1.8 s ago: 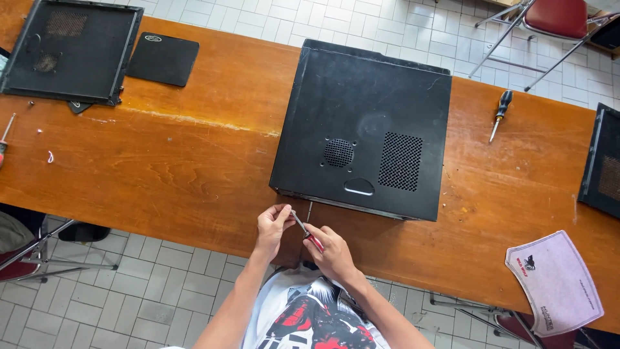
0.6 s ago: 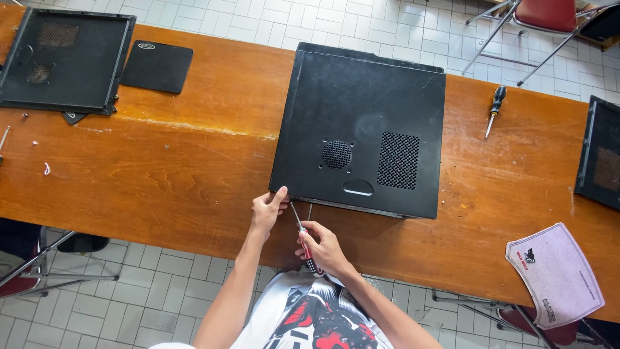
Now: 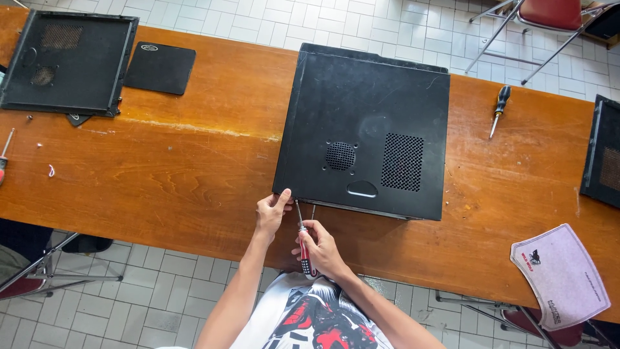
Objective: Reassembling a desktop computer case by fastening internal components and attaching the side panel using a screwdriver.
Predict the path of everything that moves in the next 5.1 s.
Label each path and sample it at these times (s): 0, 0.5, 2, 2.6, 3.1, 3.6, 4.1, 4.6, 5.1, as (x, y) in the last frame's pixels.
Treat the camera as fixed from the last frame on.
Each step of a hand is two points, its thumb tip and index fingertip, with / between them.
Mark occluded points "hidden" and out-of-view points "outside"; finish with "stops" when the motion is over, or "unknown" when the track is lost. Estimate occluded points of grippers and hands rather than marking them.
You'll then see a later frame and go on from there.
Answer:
red-handled screwdriver: (303, 246) (302, 245) (287, 242) (294, 243) (293, 246) (289, 244) stops
left hand: (291, 189)/(293, 199) (290, 189)/(293, 199) (298, 204)/(299, 205) (303, 204)/(298, 204) (291, 242)/(300, 243) (300, 241)/(293, 240) (292, 241)/(300, 236) (299, 242)/(290, 237) (292, 239)/(297, 235)
right hand: (303, 232)/(299, 227) (302, 231)/(298, 225) (286, 223)/(285, 226) (289, 219)/(294, 219) (291, 217)/(292, 222) (290, 213)/(294, 215) stops

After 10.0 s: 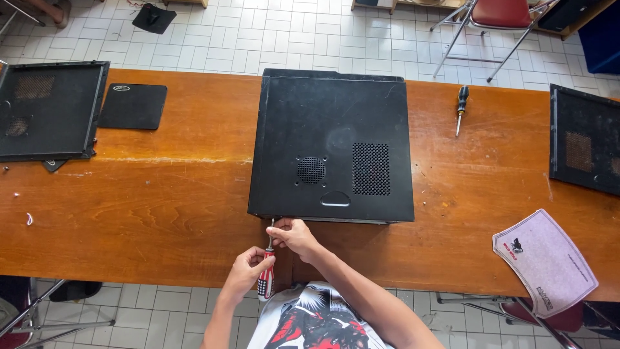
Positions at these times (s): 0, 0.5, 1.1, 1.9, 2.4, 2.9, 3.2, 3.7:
red-handled screwdriver: (267, 265) (332, 254) (424, 245) stops
black desktop computer case: (332, 145) (332, 145) (331, 150) (331, 147) (331, 151) (329, 152) (322, 150) (298, 144)
left hand: (274, 257)/(271, 260) (341, 261)/(335, 258) (279, 185)/(257, 164) (266, 168)/(256, 161) (253, 189)/(259, 187) (253, 173)/(259, 175) (236, 165)/(241, 175) (214, 145)/(216, 164)
right hand: (267, 229)/(272, 231) (352, 227)/(340, 232) (425, 226)/(422, 225) (418, 192)/(414, 193) (410, 174)/(396, 175) (416, 179)/(397, 175) (408, 195)/(394, 190) (371, 183)/(360, 194)

